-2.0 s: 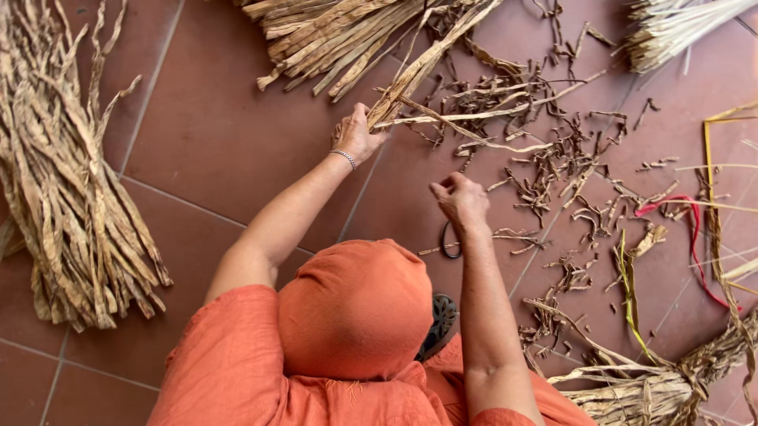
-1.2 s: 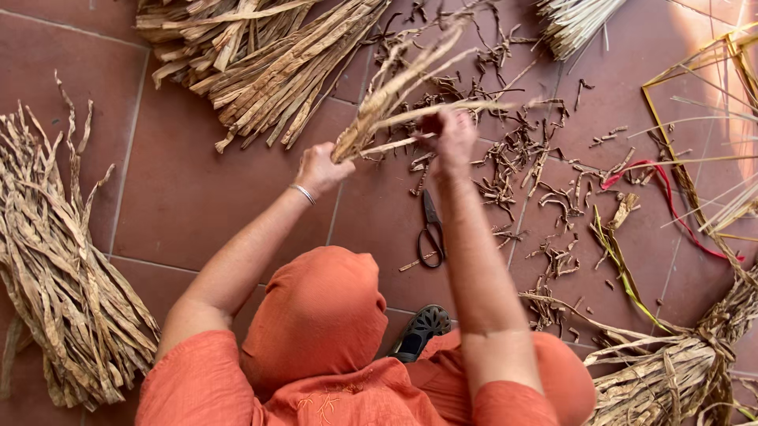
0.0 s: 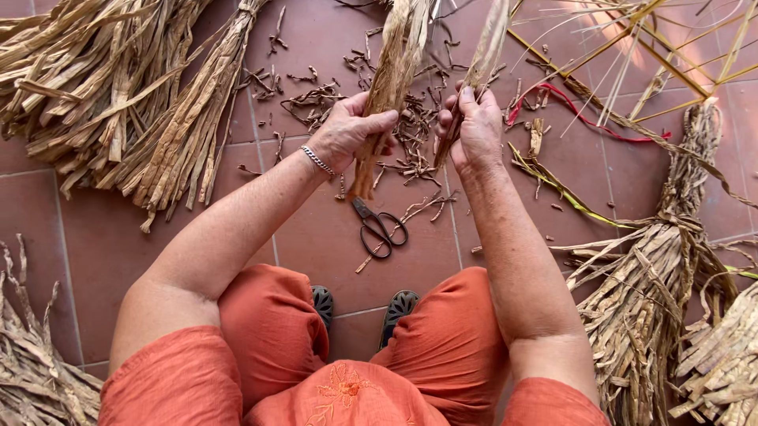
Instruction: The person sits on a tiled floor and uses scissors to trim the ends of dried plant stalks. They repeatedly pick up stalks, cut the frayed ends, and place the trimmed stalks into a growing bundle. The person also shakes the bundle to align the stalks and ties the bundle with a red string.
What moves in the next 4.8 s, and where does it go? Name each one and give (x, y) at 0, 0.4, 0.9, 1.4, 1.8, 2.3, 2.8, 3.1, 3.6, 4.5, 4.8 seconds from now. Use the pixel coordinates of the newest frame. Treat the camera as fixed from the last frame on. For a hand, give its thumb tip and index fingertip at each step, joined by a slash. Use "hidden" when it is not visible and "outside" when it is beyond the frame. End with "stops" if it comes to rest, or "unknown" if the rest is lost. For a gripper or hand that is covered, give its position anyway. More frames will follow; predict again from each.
small bunch of dried stalks: (400, 57) (386, 70) (398, 71) (372, 75) (399, 70) (427, 65) (444, 67) (429, 64) (399, 72) (338, 65) (303, 70)
left hand: (393, 113)/(395, 108) (395, 102)/(393, 88) (398, 99)/(398, 89) (379, 77)/(377, 62) (395, 90)/(402, 89) (405, 124)/(398, 104) (384, 88)/(398, 92) (375, 66)/(391, 69) (383, 73)/(393, 60) (357, 46)/(353, 48) outside/(298, 17)
right hand: (468, 83)/(461, 85) (421, 98)/(419, 99) (401, 109)/(401, 105) (389, 140)/(393, 129) (396, 125)/(395, 114) (419, 103)/(417, 104) (419, 102)/(421, 99) (406, 110)/(408, 106) (382, 129)/(380, 118) (366, 176)/(362, 172) (365, 195)/(360, 187)

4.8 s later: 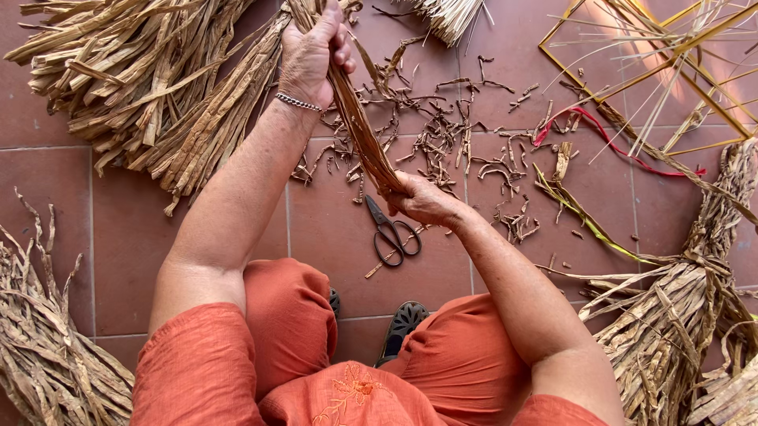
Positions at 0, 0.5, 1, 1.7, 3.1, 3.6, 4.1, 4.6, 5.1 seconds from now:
small bunch of dried stalks: (335, 73) (386, 95) (455, 96) (547, 102) (636, 130) (581, 112) (524, 116) (512, 119) (442, 89)
left hand: (335, 2)/(336, 22) (409, 48)/(414, 51) (340, 65)/(342, 35) (407, 102)/(409, 121) (365, 166)/(374, 134) (450, 162)/(453, 152) (452, 124)/(452, 123) (465, 178)/(452, 157) (449, 119)/(452, 109)
right hand: (382, 201)/(377, 193) (380, 158)/(377, 146) (446, 144)/(432, 143) (480, 138)/(475, 118) (631, 98)/(618, 107) (569, 92)/(550, 92) (516, 97)/(492, 102) (507, 92)/(493, 86) (521, 85)/(477, 81)

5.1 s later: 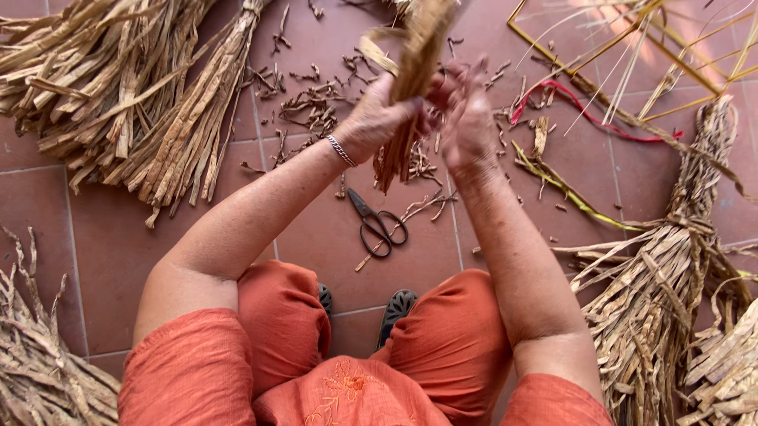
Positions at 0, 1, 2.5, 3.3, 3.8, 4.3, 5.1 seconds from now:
small bunch of dried stalks: (413, 73) (406, 26) (425, 116) (418, 147) (392, 139) (345, 148) (338, 174)
left hand: (423, 103)/(426, 93) (423, 77)/(427, 66) (311, 192)/(295, 182) (292, 212)/(285, 215) (289, 184)/(282, 193) (321, 173)/(301, 149) (266, 222)/(247, 210)
right hand: (491, 63)/(448, 63) (454, 76)/(400, 80) (479, 90)/(473, 56) (531, 89)/(557, 73) (508, 119)/(514, 123) (371, 178)/(357, 105) (400, 161)/(409, 159)

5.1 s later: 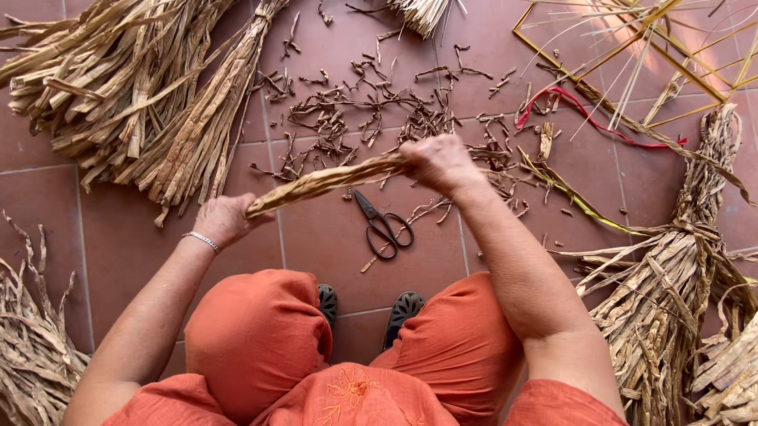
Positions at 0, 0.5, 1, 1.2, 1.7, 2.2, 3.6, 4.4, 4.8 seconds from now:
small bunch of dried stalks: (343, 176) (341, 197) (312, 175) (310, 160) (300, 157) (305, 155) (305, 167) stops
black metal scissors: (380, 222) (380, 222) (380, 222) (380, 222) (384, 224) (392, 179) (403, 172) (419, 167) (419, 168)
left hand: (271, 224)/(253, 211) (363, 201)/(369, 129) (330, 165)/(336, 164) (327, 149)/(328, 156) (316, 135)/(317, 141) (323, 128)/(324, 120) (333, 137)/(335, 126) (332, 142)/(333, 131) (335, 146)/(337, 134)
right hand: (405, 164)/(414, 163) (372, 183)/(376, 186) (447, 133)/(458, 101) (413, 216)/(410, 210) (389, 234)/(393, 216) (384, 202)/(395, 147) (405, 165)/(387, 155) (412, 165)/(407, 146) (414, 164)/(405, 153)

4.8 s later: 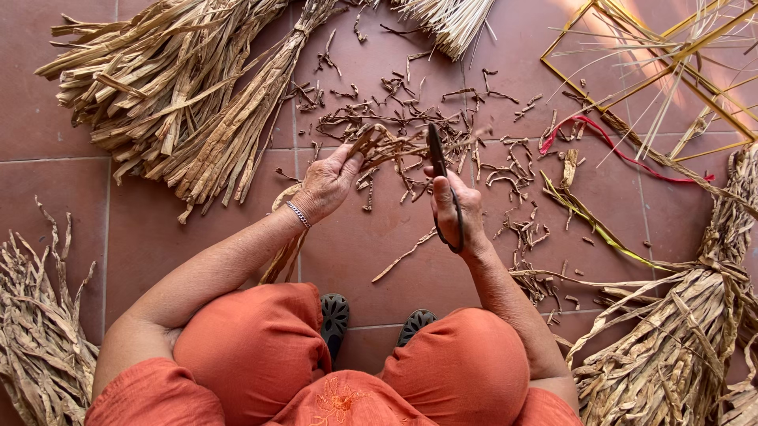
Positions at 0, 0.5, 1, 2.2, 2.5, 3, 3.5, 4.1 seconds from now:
black metal scissors: (443, 183) (407, 202) (411, 199) (469, 183) (413, 206) (442, 192) (401, 211) (429, 196)
left hand: (358, 158)/(361, 147) (357, 152)/(361, 140) (357, 155)/(364, 141) (351, 166)/(354, 157) (347, 158)/(351, 151) (357, 170)/(364, 160) (347, 157)/(353, 153) (355, 169)/(364, 165)
right hand: (436, 180)/(427, 169) (422, 185)/(381, 193) (419, 185)/(392, 196) (484, 174)/(440, 172) (443, 188)/(393, 192) (469, 174)/(418, 180) (425, 193)/(375, 200) (444, 179)/(408, 191)

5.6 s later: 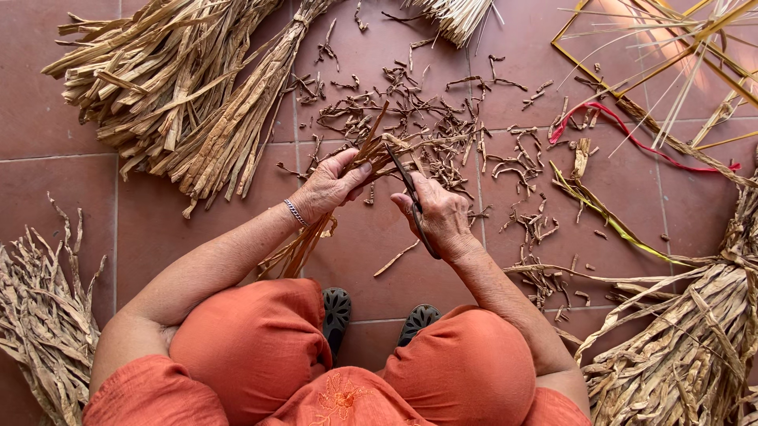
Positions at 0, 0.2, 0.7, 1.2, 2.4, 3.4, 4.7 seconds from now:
small bunch of dried stalks: (335, 189) (335, 190) (310, 134) (194, 179) (17, 319) outside (239, 323)
black metal scissors: (412, 195) (415, 198) (479, 191) (386, 279) (334, 232) (348, 224) (348, 224)
left hand: (369, 167)/(376, 166) (367, 165)/(375, 164) (332, 132)/(330, 140) (172, 110)/(191, 137) outside (19, 349)/(28, 369) (270, 288)/(217, 283)
right hand: (396, 196)/(413, 175) (401, 195)/(410, 183) (471, 183)/(461, 176) (382, 288)/(385, 270) (343, 241)/(327, 224) (410, 170)/(405, 156) (226, 278)/(260, 257)

